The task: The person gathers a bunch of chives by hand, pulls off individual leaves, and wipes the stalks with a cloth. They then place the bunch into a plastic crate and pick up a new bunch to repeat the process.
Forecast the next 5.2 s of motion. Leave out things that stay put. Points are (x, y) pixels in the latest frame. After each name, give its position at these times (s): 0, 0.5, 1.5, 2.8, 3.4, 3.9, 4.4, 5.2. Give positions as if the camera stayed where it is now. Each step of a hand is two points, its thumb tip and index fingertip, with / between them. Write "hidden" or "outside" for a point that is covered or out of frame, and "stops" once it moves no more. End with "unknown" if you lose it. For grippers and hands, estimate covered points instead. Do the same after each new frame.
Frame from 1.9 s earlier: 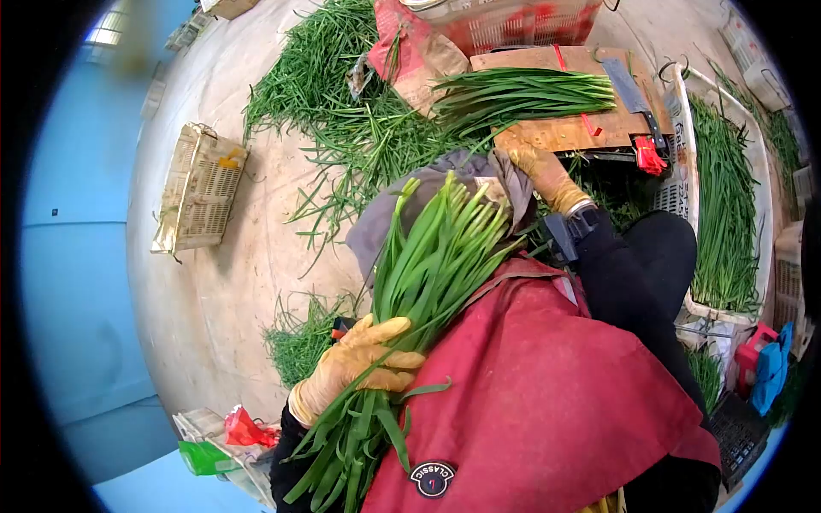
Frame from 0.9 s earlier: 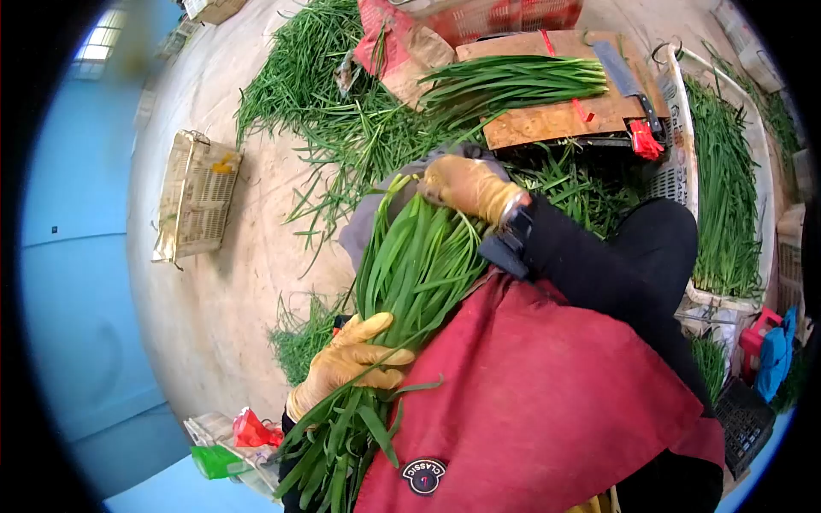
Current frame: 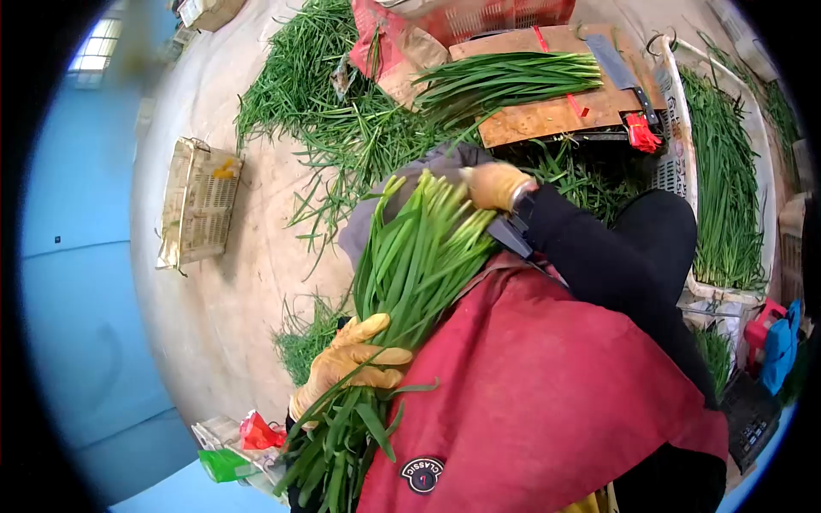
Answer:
bunch of chives with pale cleaned stalks: (398, 305) (375, 305) (443, 288) (449, 261) (470, 243) (481, 264) (482, 257) (487, 258)
stained gray-brown cloth: (443, 169) (473, 193) (424, 201) stops
left hand: (382, 390)/(391, 385) (347, 350)/(361, 337) (422, 350)/(440, 325) (396, 169)/(436, 150) (450, 200)/(500, 201) (516, 235)/(527, 207) (490, 215)/(515, 218) (484, 212)/(511, 217)
right hand: (472, 201)/(472, 190) (535, 234)/(534, 243) (535, 168)/(494, 178) (519, 148)/(467, 129) (554, 122)/(498, 123) (500, 178)/(503, 179) (575, 145)/(560, 125) (567, 122)/(540, 107)

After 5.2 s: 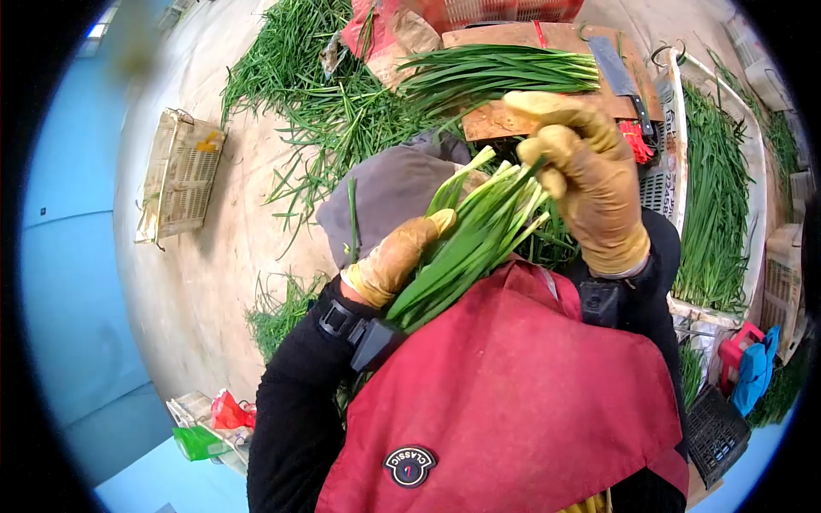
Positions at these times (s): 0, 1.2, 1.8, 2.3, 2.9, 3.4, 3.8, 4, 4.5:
bunch of chives with pale cleaned stalks: (452, 263) (430, 284) (458, 250) (483, 234) (480, 235) (483, 233) (486, 230) (479, 229) (481, 235)
left hand: (452, 215)/(481, 222) (453, 226)/(486, 206) (467, 240)/(488, 219) (497, 262)/(503, 204) (484, 275)/(499, 210) (482, 271)/(498, 210) (483, 270)/(503, 218) (473, 255)/(489, 215) (461, 218)/(492, 220)
right hand: (547, 135)/(518, 114) (460, 264)/(430, 252) (604, 118)/(582, 112) (531, 205)/(508, 202) (544, 200)/(536, 235) (564, 209)/(555, 253) (584, 215)/(577, 220) (562, 232)/(550, 227) (537, 211)/(501, 164)

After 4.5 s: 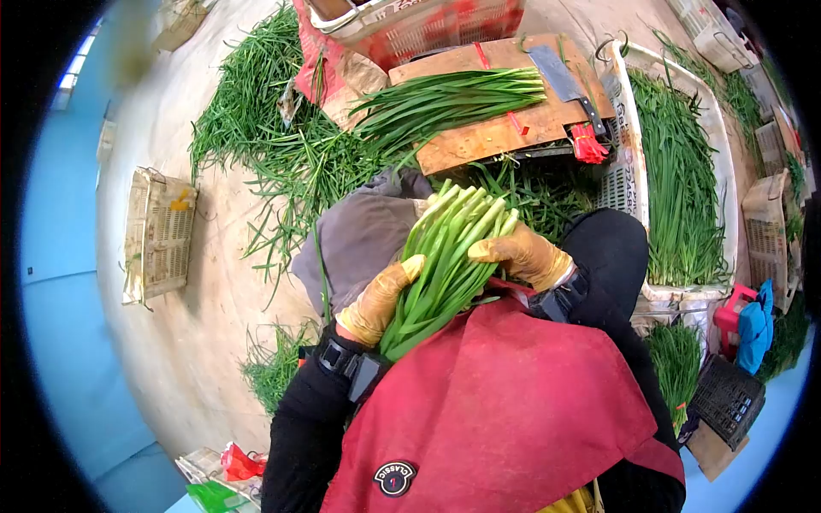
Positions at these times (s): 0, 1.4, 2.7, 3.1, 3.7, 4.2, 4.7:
bunch of chives with pale cleaned stalks: (439, 272) (448, 277) (449, 274) (445, 285) (440, 278) (443, 278) (450, 291)
left hand: (418, 260)/(451, 253) (446, 269)/(459, 242) (443, 273)/(456, 248) (440, 269)/(457, 248) (431, 265)/(449, 246) (439, 277)/(466, 255) (436, 311)/(458, 266)
right hand: (484, 243)/(449, 202) (502, 190)/(496, 165) (528, 174)/(531, 174) (477, 227)/(457, 220) (571, 149)/(562, 140) (494, 236)/(441, 210) (528, 201)/(496, 170)

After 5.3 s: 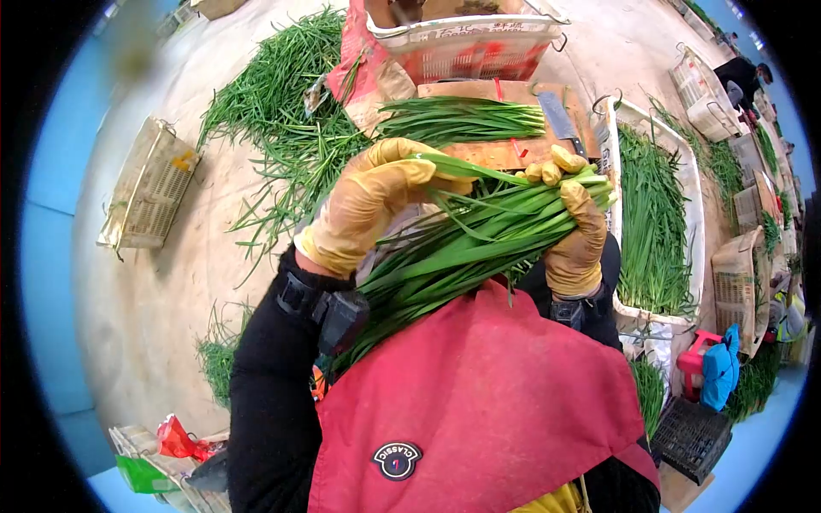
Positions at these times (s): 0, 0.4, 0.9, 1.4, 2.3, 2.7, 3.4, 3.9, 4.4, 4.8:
bunch of chives with pale cleaned stalks: (462, 250) (480, 241) (479, 236) (490, 229) (532, 142) (360, 148) (317, 139) (456, 119) (453, 135) (451, 128)
left hand: (424, 168)/(444, 163) (394, 200)/(426, 192) (402, 223)/(440, 216) (361, 228)/(363, 226) (546, 201)/(522, 95) (338, 92)/(324, 76) (327, 52)/(306, 40) (511, 96)/(522, 64) (517, 126)/(530, 88) (518, 135)/(534, 94)
right hand: (573, 191)/(560, 152) (573, 200)/(568, 165) (574, 204)/(570, 168) (645, 188)/(639, 160) (542, 95)/(548, 66) (587, 84)/(557, 60) (575, 183)/(558, 180) (613, 165)/(604, 157) (661, 200)/(658, 194) (642, 290)/(653, 289)

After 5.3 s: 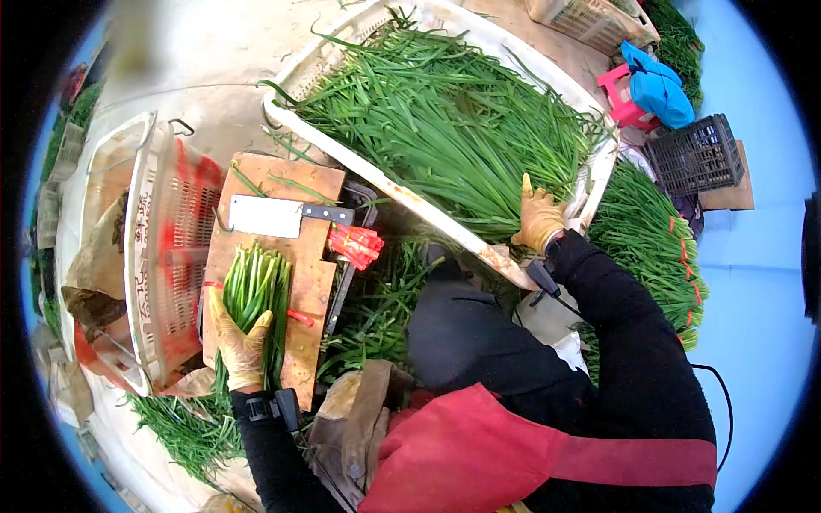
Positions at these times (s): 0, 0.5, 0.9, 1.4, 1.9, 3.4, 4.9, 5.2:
bunch of chives with pale cleaned stalks: (251, 314) (247, 415) stops
bunch of loose leafy chives: (468, 160) (470, 157) (459, 158) (457, 152) (528, 113) (387, 387) (308, 499) outside
left hand: (267, 317)/(212, 288) (249, 339)/(191, 318) (268, 367)/(209, 344) (290, 418)/(223, 394) (314, 416)/(268, 382) (368, 447)/(337, 415) outside/(326, 489) outside
right hand: (517, 238)/(531, 177) (543, 190)/(538, 162) (526, 209)/(528, 176) (532, 194)/(530, 169) (575, 208)/(561, 178) (544, 428)/(506, 403) (458, 495)/(429, 471) (454, 483)/(411, 461)

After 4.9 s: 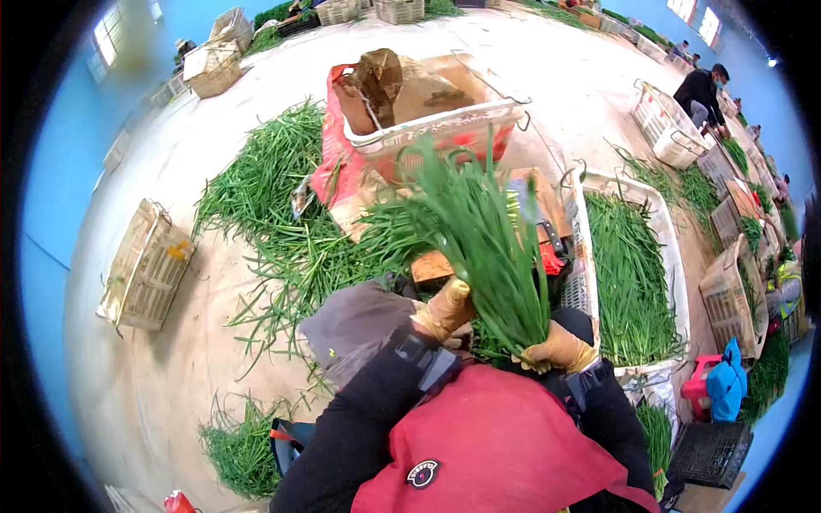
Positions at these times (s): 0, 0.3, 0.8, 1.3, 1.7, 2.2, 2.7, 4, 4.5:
bunch of loose leafy chives: (488, 250) (439, 270) (407, 263) (422, 258) (411, 265) (423, 267) (442, 259) (367, 322) (351, 344)
left hand: (462, 284)/(501, 261) (418, 267)/(451, 230) (407, 250)/(416, 230) (441, 262)/(435, 245) (437, 270)/(431, 251) (453, 281)/(445, 260) (417, 304)/(370, 229) (284, 302)/(292, 284) (307, 346)/(306, 335)
right hand: (523, 360)/(511, 341) (504, 370)/(489, 339) (492, 357)/(473, 327) (432, 318)/(444, 257) (431, 311)/(451, 261) (427, 327)/(431, 278) (428, 306)/(427, 280) (457, 325)/(460, 275) (409, 308)/(410, 297)

